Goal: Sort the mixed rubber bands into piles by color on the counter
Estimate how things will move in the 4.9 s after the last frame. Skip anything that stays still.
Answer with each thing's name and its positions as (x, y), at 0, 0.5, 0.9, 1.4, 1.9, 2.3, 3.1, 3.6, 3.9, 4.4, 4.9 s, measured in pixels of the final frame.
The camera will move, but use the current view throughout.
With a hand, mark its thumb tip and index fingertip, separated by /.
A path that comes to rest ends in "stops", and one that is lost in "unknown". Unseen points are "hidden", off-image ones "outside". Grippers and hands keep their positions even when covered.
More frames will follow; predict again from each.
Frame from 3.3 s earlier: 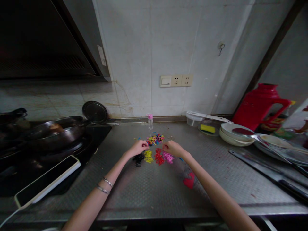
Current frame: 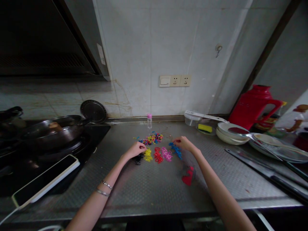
yellow rubber band: hidden hidden hidden (134, 138) (134, 138) (134, 138) (135, 138) (136, 137) (147, 148) hidden hidden
black rubber band: hidden hidden hidden (163, 136) (146, 146) (137, 156) hidden hidden hidden hidden hidden
left hand: (146, 150)/(146, 151) (143, 144)/(143, 146) (142, 143)/(142, 146) (140, 142)/(140, 145) (136, 141)/(136, 143) (136, 141)/(136, 143) (134, 139)/(134, 138) (136, 138)/(136, 138) (147, 148)/(147, 149) (148, 148)/(148, 149) (146, 146)/(147, 146)
right hand: (176, 143)/(172, 143) (167, 138)/(165, 137) (161, 139)/(159, 138) (164, 136)/(162, 137) (147, 145)/(146, 146) (138, 156)/(137, 157) (155, 138)/(153, 138) (159, 137)/(158, 137) (161, 140)/(160, 140) (158, 143)/(158, 143) (159, 141)/(158, 142)

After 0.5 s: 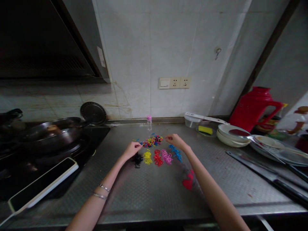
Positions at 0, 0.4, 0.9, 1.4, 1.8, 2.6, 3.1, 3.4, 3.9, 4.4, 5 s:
yellow rubber band: hidden hidden (134, 140) (134, 140) (134, 140) (134, 140) (135, 139) (146, 150) hidden hidden hidden
black rubber band: hidden hidden (163, 138) (145, 148) (136, 159) hidden hidden hidden hidden hidden hidden
left hand: (142, 146)/(143, 149) (141, 145)/(141, 148) (139, 144)/(140, 148) (135, 143)/(136, 145) (135, 143)/(136, 145) (133, 141)/(134, 140) (135, 140)/(136, 141) (146, 151)/(147, 151) (147, 150)/(148, 151) (146, 148)/(146, 148) (142, 145)/(144, 145)
right hand: (167, 140)/(165, 139) (161, 141)/(159, 140) (163, 138)/(162, 139) (146, 147)/(145, 148) (138, 159)/(136, 160) (154, 140)/(152, 140) (159, 139)/(158, 139) (161, 142)/(160, 142) (158, 145)/(158, 145) (159, 144)/(158, 144) (161, 141)/(160, 142)

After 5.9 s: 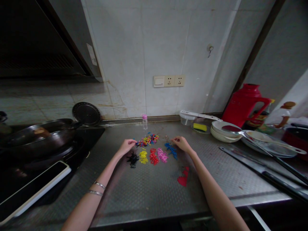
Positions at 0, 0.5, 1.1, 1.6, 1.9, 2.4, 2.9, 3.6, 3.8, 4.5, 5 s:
blue rubber band: hidden (133, 140) (133, 141) (145, 138) (168, 145) hidden hidden hidden hidden hidden hidden
pink rubber band: hidden hidden hidden hidden hidden hidden hidden hidden hidden (157, 139) (161, 147)
left hand: (135, 144)/(137, 143) (130, 141)/(132, 140) (132, 140)/(134, 141) (144, 137)/(145, 138) (167, 145)/(168, 147) (152, 140)/(154, 139) (128, 140)/(130, 140) (128, 141)/(130, 141) stops
right hand: (172, 140)/(173, 143) (173, 141)/(174, 144) (173, 141)/(173, 144) (173, 141)/(173, 144) (174, 141)/(174, 144) (174, 141)/(174, 144) (174, 141)/(173, 144) (159, 142)/(155, 140) (158, 142)/(154, 142) (159, 141)/(156, 141) (163, 146)/(160, 147)

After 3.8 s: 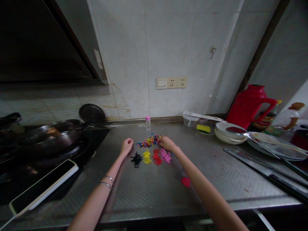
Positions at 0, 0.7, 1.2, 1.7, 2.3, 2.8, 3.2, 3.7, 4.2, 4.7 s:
pink rubber band: hidden (160, 140) (164, 147) hidden hidden hidden hidden hidden hidden hidden
left hand: (132, 141)/(134, 142) (133, 142)/(134, 142) (133, 142)/(134, 142) (145, 136)/(146, 135) (152, 134)/(152, 136) (160, 134)/(161, 135) (172, 147)/(174, 147) (138, 135)/(139, 135) (133, 139)/(134, 139) (133, 139)/(134, 140)
right hand: (161, 143)/(157, 143) (162, 142)/(159, 142) (166, 147)/(163, 148) (169, 145)/(166, 144) (173, 143)/(170, 143) (175, 142)/(172, 141) (176, 141)/(174, 141) (174, 143)/(172, 142) (168, 144)/(165, 143) (159, 142)/(159, 142)

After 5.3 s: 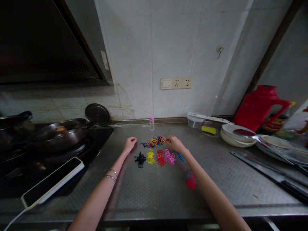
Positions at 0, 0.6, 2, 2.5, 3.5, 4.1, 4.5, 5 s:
red rubber band: hidden hidden (152, 145) (163, 153) hidden hidden hidden hidden
yellow rubber band: hidden hidden hidden hidden hidden hidden (162, 139) (151, 153)
left hand: (137, 139)/(138, 140) (138, 141)/(139, 141) (153, 146)/(154, 147) (163, 153)/(165, 152) (138, 141)/(139, 141) stops
right hand: (166, 142)/(165, 142) (170, 146)/(168, 146) (172, 145)/(170, 145) (172, 145)/(171, 145) (167, 144)/(166, 142) (165, 141)/(165, 141) (163, 141)/(162, 141) (153, 154)/(151, 155)

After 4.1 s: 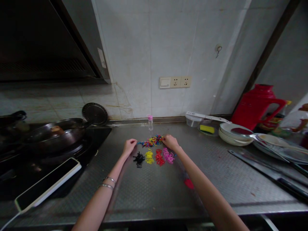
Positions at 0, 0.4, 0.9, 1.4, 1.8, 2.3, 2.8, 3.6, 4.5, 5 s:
blue rubber band: (139, 142) (139, 142) (139, 143) (138, 142) (160, 146) (176, 152) hidden hidden hidden hidden
yellow rubber band: hidden (161, 139) (150, 152) hidden hidden hidden hidden hidden hidden hidden
black rubber band: hidden hidden hidden hidden hidden hidden hidden hidden (157, 138) (137, 155)
left hand: (136, 142)/(138, 142) (136, 141)/(137, 141) (138, 143)/(138, 142) (137, 142)/(138, 142) (160, 147)/(161, 147) (177, 155)/(178, 153) (140, 135)/(142, 139) (138, 139)/(139, 143) (138, 140)/(139, 144) (139, 141)/(139, 144)
right hand: (164, 140)/(164, 141) (162, 141)/(161, 141) (151, 154)/(150, 154) (162, 142)/(160, 143) (172, 137)/(170, 137) (173, 138)/(172, 138) (171, 140)/(169, 140) (165, 141)/(162, 141) (158, 141)/(158, 143) (140, 155)/(138, 156)

